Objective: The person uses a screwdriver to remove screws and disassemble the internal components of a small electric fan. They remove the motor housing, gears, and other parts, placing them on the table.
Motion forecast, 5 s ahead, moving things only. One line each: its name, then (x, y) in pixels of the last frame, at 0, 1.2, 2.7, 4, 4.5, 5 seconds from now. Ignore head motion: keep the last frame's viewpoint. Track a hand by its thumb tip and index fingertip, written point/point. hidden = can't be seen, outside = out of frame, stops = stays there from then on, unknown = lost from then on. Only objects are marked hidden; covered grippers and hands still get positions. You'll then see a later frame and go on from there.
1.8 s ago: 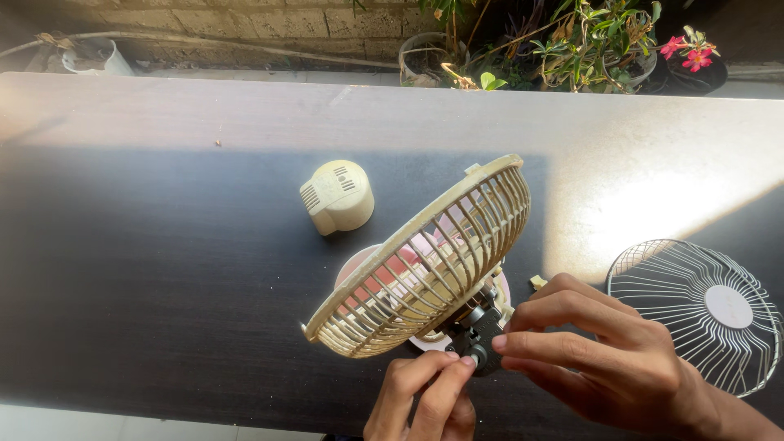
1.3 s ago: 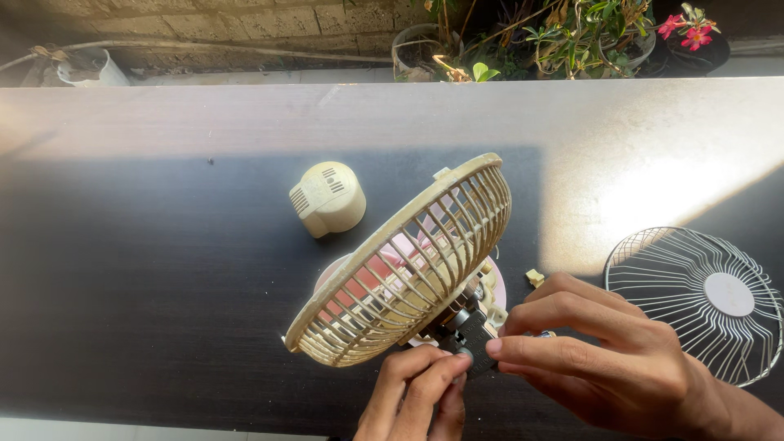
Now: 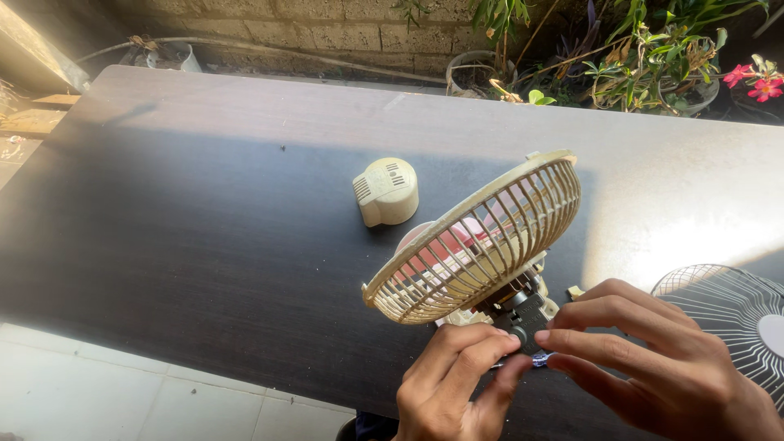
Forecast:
dark grey gearbox cover: (524, 327) (560, 333) (536, 338) (532, 345) (566, 326) (560, 332)
small white plastic gear shaft: hidden hidden (522, 352) (499, 355) (524, 345) (530, 347)
left hand: (529, 361)/(512, 339) (525, 364)/(526, 336) (512, 358)/(512, 338) (492, 362)/(482, 354) (514, 360)/(510, 352) (522, 359)/(518, 349)
right hand: (553, 371)/(542, 332) (618, 374)/(612, 326) (577, 392)/(568, 350) (562, 381)/(561, 352) (600, 378)/(602, 331) (597, 384)/(598, 332)

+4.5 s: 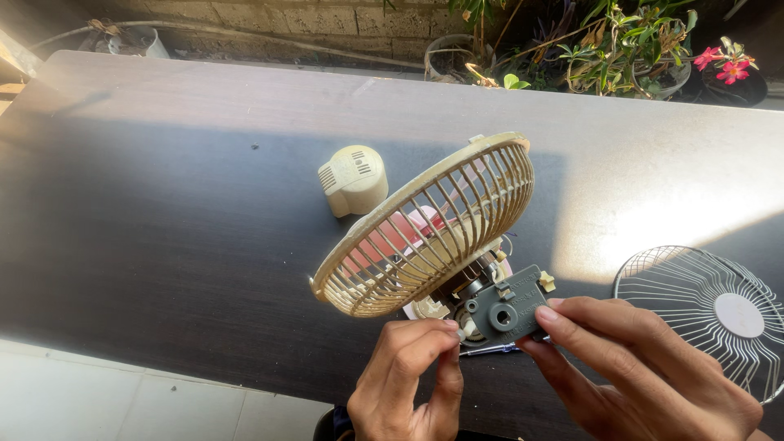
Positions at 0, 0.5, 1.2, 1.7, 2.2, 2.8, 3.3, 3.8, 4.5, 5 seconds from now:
dark grey gearbox cover: (508, 307) (503, 313) (487, 323) (475, 326) (482, 339) (481, 347) (482, 342) (477, 336) (480, 343) (486, 343)
small white plastic gear shaft: (467, 330) (473, 330) (482, 332) (461, 340) (464, 351) (467, 360) (470, 358) (469, 355) (471, 361) (477, 365)
left hand: (458, 344)/(451, 337) (468, 344)/(462, 334) (467, 344)/(457, 342) (478, 370)/(450, 327) (479, 371)/(458, 336) (486, 380)/(460, 345) (487, 377)/(463, 346) (481, 380)/(460, 344) (449, 359)/(477, 342) (461, 369)/(477, 358)
right hand: (542, 357)/(539, 310) (539, 364)/(536, 312) (532, 372)/(521, 323) (530, 378)/(507, 340) (533, 389)/(513, 348) (519, 393)/(507, 351) (522, 389)/(515, 361) (500, 364)/(502, 339) (500, 351)/(512, 295) (507, 352)/(520, 318)

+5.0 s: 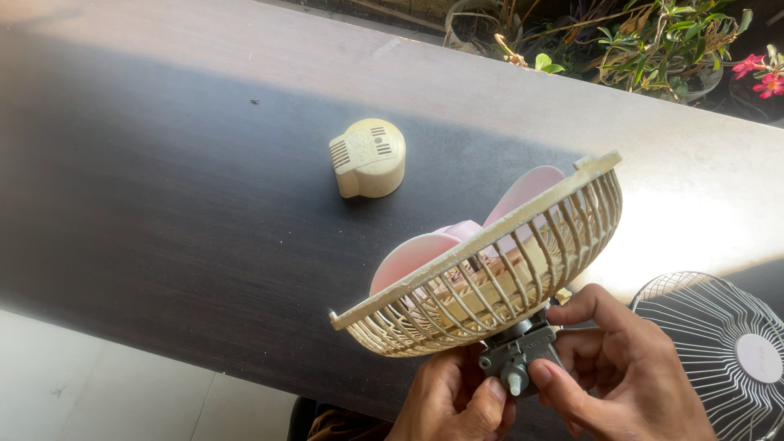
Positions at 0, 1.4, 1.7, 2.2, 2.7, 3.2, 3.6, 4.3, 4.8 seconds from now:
dark grey gearbox cover: (522, 359) (521, 344) (518, 340) (515, 342) stops
small white plastic gear shaft: (514, 383) (515, 365) stops
clear blue tester screwdriver: hidden hidden hidden (510, 347) (510, 347) (510, 347) (510, 347) (622, 324) (592, 328)
left hand: (495, 385)/(506, 370) (496, 364)/(497, 353) (487, 353)/(493, 351) (499, 359)/(493, 347) (541, 426)/(495, 379) (565, 440)/(569, 426) (545, 385)/(541, 360) (520, 351)/(533, 327) (532, 348)/(537, 348)
right hand: (538, 367)/(554, 331) (535, 348)/(549, 320) (539, 340)/(546, 316) (560, 365)/(535, 325) (607, 389)/(626, 286) (660, 374)/(671, 318) (625, 382)/(613, 348) (689, 339)/(674, 325) (649, 341)/(639, 321)

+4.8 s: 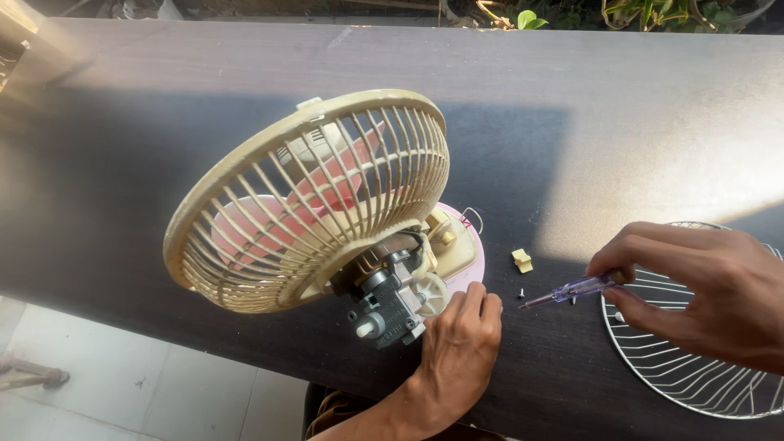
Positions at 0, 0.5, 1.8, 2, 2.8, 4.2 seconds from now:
clear blue tester screwdriver: (576, 290) (655, 314) (544, 289) stops
left hand: (485, 317)/(487, 316) (458, 414)/(448, 401) (408, 345)/(406, 317) (415, 342)/(401, 318) (505, 402)/(499, 399) (477, 321)/(487, 295)
right hand: (609, 295)/(597, 275) (695, 298)/(694, 260) (551, 278)/(574, 208) (552, 278)/(574, 205) (566, 302)/(574, 253) (587, 280)/(577, 277)

